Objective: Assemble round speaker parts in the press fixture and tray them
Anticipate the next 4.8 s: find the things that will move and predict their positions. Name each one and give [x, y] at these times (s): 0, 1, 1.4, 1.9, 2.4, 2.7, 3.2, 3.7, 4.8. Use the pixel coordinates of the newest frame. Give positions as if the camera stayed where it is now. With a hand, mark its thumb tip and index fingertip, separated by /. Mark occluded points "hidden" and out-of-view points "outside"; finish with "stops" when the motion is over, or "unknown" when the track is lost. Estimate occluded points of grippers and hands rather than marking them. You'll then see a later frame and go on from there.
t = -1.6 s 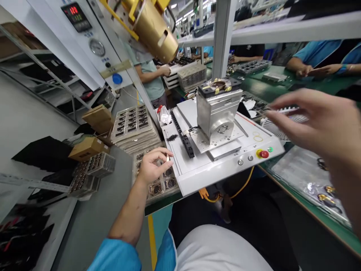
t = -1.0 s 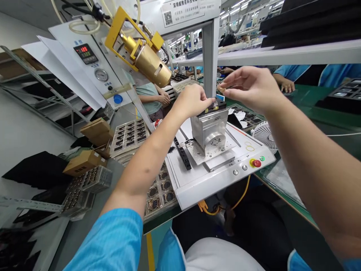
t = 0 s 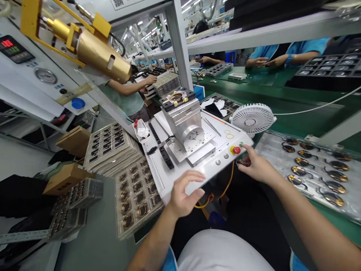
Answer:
rose-gold metal ring housing: [245, 161] [216, 208] [220, 213] [217, 216] [210, 210] [208, 218] [220, 218] [217, 217] [209, 210]
black disc with flex cable: [289, 148] [264, 161] [254, 166] [219, 195] [211, 191] [200, 186] [216, 186] [219, 191] [210, 210]
left hand: [203, 191]/[205, 182] [220, 217]/[215, 201] [227, 227]/[222, 201] [218, 227]/[218, 195] [211, 220]/[212, 192] [216, 232]/[201, 190] [229, 239]/[219, 197] [225, 234]/[222, 200] [212, 227]/[204, 199]

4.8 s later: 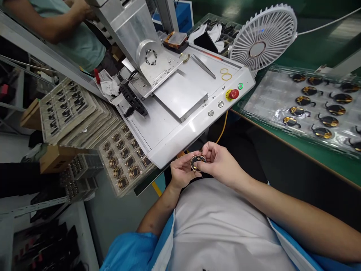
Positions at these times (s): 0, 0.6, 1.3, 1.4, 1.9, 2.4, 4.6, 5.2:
rose-gold metal ring housing: [198, 163] [199, 164] [187, 156] [191, 159] [192, 154] [211, 150] hidden hidden
black disc with flex cable: [198, 163] [199, 164] [188, 156] [191, 159] [192, 154] [211, 150] hidden hidden
left hand: [201, 176]/[192, 154] [204, 176]/[193, 157] [192, 165]/[182, 148] [198, 169]/[184, 147] [200, 162]/[186, 141] [203, 165]/[193, 145] [107, 157]/[107, 161] outside
right hand: [195, 165]/[205, 156] [192, 168]/[206, 164] [199, 91]/[210, 98] [201, 89]/[212, 94] [192, 157]/[202, 158] [214, 147]/[220, 150] outside outside

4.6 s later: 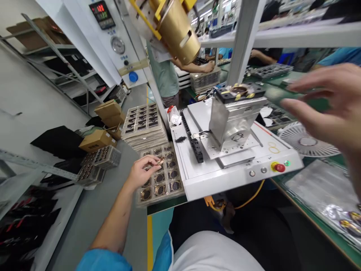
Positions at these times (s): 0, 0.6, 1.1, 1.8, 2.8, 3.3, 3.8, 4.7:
rose-gold metal ring housing: [240, 88] [261, 61] [262, 140] [264, 200] [237, 213] [250, 222] [236, 222] [242, 224]
rose-gold metal ring housing: [160, 162] [241, 77] [259, 80] stops
black disc with flex cable: outside outside outside outside [293, 197] [258, 205] [241, 206] [236, 190]
left hand: [160, 166]/[156, 167] [234, 89]/[231, 93] [248, 112]/[245, 87] [243, 213]/[241, 198] [239, 217]/[235, 205] [257, 230]/[255, 203] [237, 228]/[240, 201] [242, 235]/[242, 196]
right hand: [271, 95]/[272, 84] [249, 77]/[254, 67] [287, 170]/[291, 155] [263, 207]/[262, 181] unknown

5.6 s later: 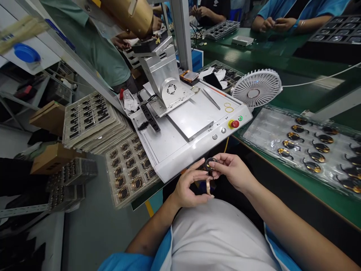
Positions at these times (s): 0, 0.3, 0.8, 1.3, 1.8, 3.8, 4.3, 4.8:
rose-gold metal ring housing: [208, 186] [197, 175] [200, 179] [200, 178] [201, 179] hidden hidden hidden
rose-gold metal ring housing: hidden hidden hidden hidden hidden hidden [135, 184] [125, 168]
black disc with flex cable: [210, 164] [206, 175] [204, 178] [207, 177] [207, 177] hidden hidden hidden
left hand: [212, 200]/[207, 174] [199, 186]/[194, 167] [201, 189]/[194, 169] [200, 188]/[194, 168] [203, 189]/[196, 171] [183, 184]/[173, 188] [145, 192]/[138, 192] [137, 170]/[133, 174]
right hand: [207, 166]/[211, 165] [201, 175]/[208, 176] [200, 179]/[209, 174] [199, 179]/[207, 172] [197, 181]/[209, 180] unknown

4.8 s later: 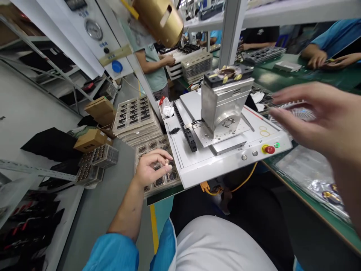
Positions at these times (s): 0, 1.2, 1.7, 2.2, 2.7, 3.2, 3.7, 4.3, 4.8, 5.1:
rose-gold metal ring housing: [227, 72] hidden [276, 161] [246, 194] [231, 195] [232, 195] [249, 203] [223, 196] [238, 206] [232, 202]
rose-gold metal ring housing: [168, 161] [233, 68] [229, 59] stops
black disc with flex cable: outside outside outside outside outside outside [260, 188] [222, 169] [238, 172] [238, 174]
left hand: [171, 166]/[166, 169] [243, 104]/[235, 78] [226, 170]/[225, 160] [238, 200]/[237, 183] [230, 200]/[227, 186] [233, 201]/[229, 189] [248, 216]/[253, 185] [227, 211]/[219, 172] [242, 223]/[239, 184] [238, 222]/[234, 185]
right hand: [266, 107]/[268, 101] [286, 145]/[286, 130] [266, 162]/[272, 144] [236, 212]/[240, 180] [360, 162]/[359, 159] outside/[356, 156] [262, 188]/[256, 194] [243, 139]/[255, 140] [236, 173]/[232, 174] [236, 175]/[236, 178]

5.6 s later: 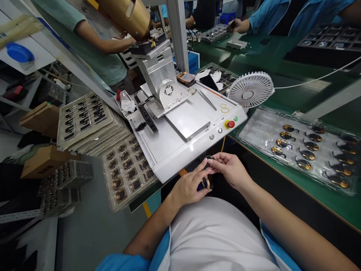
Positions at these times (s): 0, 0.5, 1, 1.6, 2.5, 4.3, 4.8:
rose-gold metal ring housing: [206, 183] [198, 175] [199, 176] [198, 176] [195, 172] hidden hidden
black disc with flex cable: [208, 160] [202, 173] [204, 174] [202, 173] [195, 173] hidden hidden
left hand: [210, 190]/[213, 171] [201, 186]/[195, 165] [201, 189]/[193, 168] [202, 188]/[192, 169] [203, 181]/[188, 157] [153, 200]/[145, 198] [125, 203]/[119, 209]
right hand: [207, 161]/[210, 162] [197, 177]/[207, 173] [198, 177]/[206, 171] [193, 177]/[204, 178] [205, 121]/[214, 127] unknown

